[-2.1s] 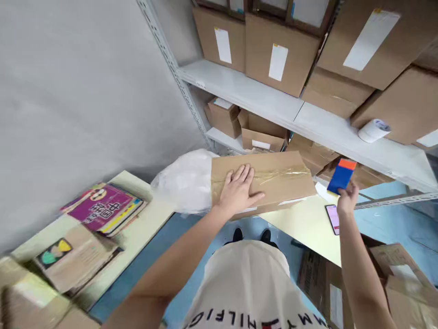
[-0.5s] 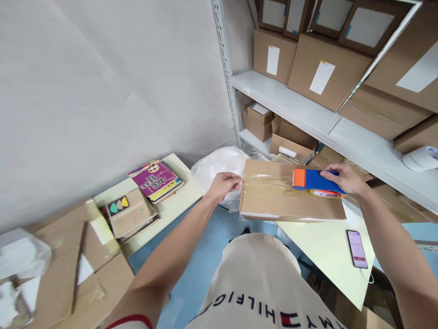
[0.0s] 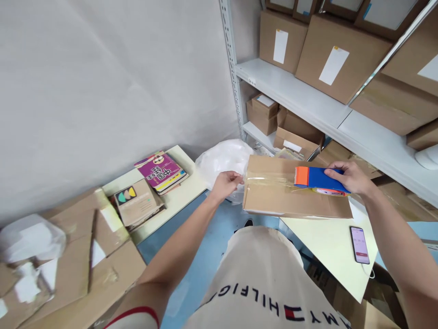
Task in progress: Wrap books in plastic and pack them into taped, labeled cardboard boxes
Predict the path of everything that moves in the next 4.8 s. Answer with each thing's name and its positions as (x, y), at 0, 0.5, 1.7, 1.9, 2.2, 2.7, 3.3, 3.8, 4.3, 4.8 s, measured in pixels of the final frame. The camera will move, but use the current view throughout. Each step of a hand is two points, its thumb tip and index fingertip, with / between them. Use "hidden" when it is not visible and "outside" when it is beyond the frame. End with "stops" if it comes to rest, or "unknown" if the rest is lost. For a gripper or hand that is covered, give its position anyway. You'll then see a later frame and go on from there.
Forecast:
long cardboard box: (294, 188) (294, 188) (313, 180) (314, 176) (311, 182) (313, 189) (309, 200) (296, 195) (287, 197) (298, 199)
blue and orange tape dispenser: (321, 180) (319, 181) (366, 185) (368, 184) (373, 191) (374, 199) (376, 209) (356, 206) (347, 202) (367, 206)
left hand: (245, 178)/(242, 181) (251, 173)/(250, 167) (327, 219)/(328, 178) (337, 213)/(343, 180) (327, 214)/(336, 185) (326, 223)/(341, 197) (336, 230)/(340, 205) (335, 222)/(338, 203) (324, 222)/(326, 203) (322, 223)/(327, 203)
right hand: (321, 171)/(326, 178) (322, 171)/(326, 177) (365, 177)/(368, 182) (369, 178)/(369, 182) (372, 184)/(374, 188) (370, 191)/(371, 194) (373, 202)/(376, 206) (353, 199)/(355, 200) (342, 197)/(345, 195) (360, 199)/(361, 200)

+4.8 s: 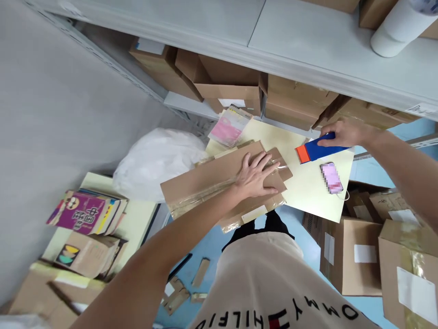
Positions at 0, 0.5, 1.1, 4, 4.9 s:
long cardboard box: (227, 186) (226, 184) (229, 185) (260, 166) (265, 177)
blue and orange tape dispenser: (320, 149) (283, 165) (310, 166) (305, 203) hidden
left hand: (276, 190)/(278, 163) (282, 189)/(279, 172) (284, 186)/(293, 183) (200, 177)/(216, 145) unknown
right hand: (311, 144)/(315, 143) (280, 161)/(282, 162) (316, 171)/(318, 160) (288, 206)/(308, 185) (334, 158)/(331, 154)

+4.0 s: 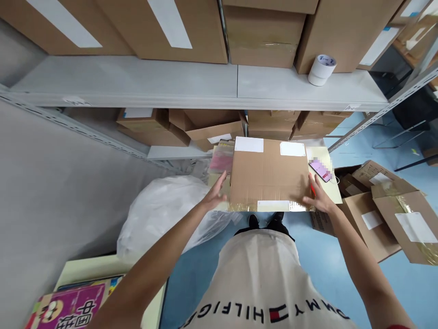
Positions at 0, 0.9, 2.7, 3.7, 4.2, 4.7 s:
long cardboard box: (269, 174) (276, 180) (275, 174) (271, 167) (277, 171) (275, 175)
plastic-wrapped pink book: (221, 158) (221, 158) (221, 158) (225, 157) (216, 159) (169, 116)
right hand: (302, 198)/(309, 175) (319, 146)/(316, 145) unknown

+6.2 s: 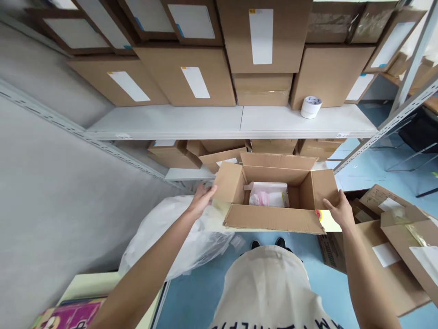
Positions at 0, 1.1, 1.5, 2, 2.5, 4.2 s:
long cardboard box: (274, 192) (274, 189) (273, 192) (270, 190) (271, 189) (264, 188)
blue and orange tape dispenser: (320, 217) (320, 217) (320, 217) (320, 217) (315, 205) (280, 175)
left hand: (216, 184)/(209, 177) (239, 191)/(231, 178) (239, 195)/(229, 185) (265, 210)/(264, 184) (266, 212)/(264, 183) (260, 176)/(258, 179)
right hand: (322, 197)/(339, 189) (310, 196)/(317, 181) (305, 178)/(305, 166) (301, 185)/(300, 177) (304, 214)/(305, 213) (287, 167)/(294, 179)

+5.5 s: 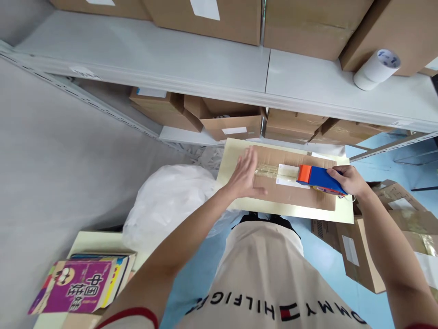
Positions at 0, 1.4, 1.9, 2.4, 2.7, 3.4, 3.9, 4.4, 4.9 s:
long cardboard box: (287, 178) (274, 170) (276, 171) (268, 170) (274, 171) (262, 166) (258, 163) (260, 173) (259, 176)
blue and orange tape dispenser: hidden (336, 178) (330, 186) (331, 198) (339, 201) (339, 201) (336, 191) (334, 191) (342, 196)
left hand: (267, 186)/(256, 154) (322, 206)/(316, 179) (317, 188)/(312, 165) (227, 169)/(228, 162) (220, 166)/(236, 161) (238, 137)/(236, 141) (266, 146)/(261, 129) (286, 167)/(284, 147) (346, 189)/(338, 188)

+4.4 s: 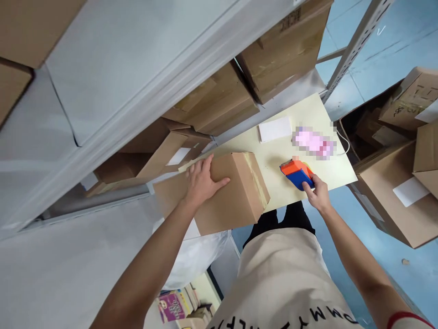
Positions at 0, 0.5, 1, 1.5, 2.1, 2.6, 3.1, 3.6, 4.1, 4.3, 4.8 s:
long cardboard box: (212, 193) (215, 196) (215, 196) (215, 196) (219, 190) (217, 193) (210, 188) (210, 187) (210, 186) (210, 183) (214, 180)
blue and orange tape dispenser: (298, 175) (298, 190) (287, 210) (296, 218) (284, 226) (274, 226) (258, 173) (248, 175) (257, 242) (255, 248) (253, 197)
left hand: (226, 177)/(210, 153) (298, 181)/(292, 177) (288, 183)/(281, 184) (268, 182)/(263, 182) (264, 191)/(268, 177) (239, 214)/(254, 192) (236, 176)/(240, 150) (239, 174)/(238, 145) (237, 171)/(237, 144) (237, 170)/(232, 140) (187, 165)/(180, 158)
right hand: (303, 181)/(302, 179) (305, 195)/(302, 193) (299, 211)/(296, 209) (297, 210)/(288, 219) (283, 218)/(276, 229) (277, 218)/(267, 223) (269, 157)/(267, 158) (263, 174)/(265, 152) (268, 244)/(269, 215) (263, 255)/(270, 226) (269, 191)/(269, 169)

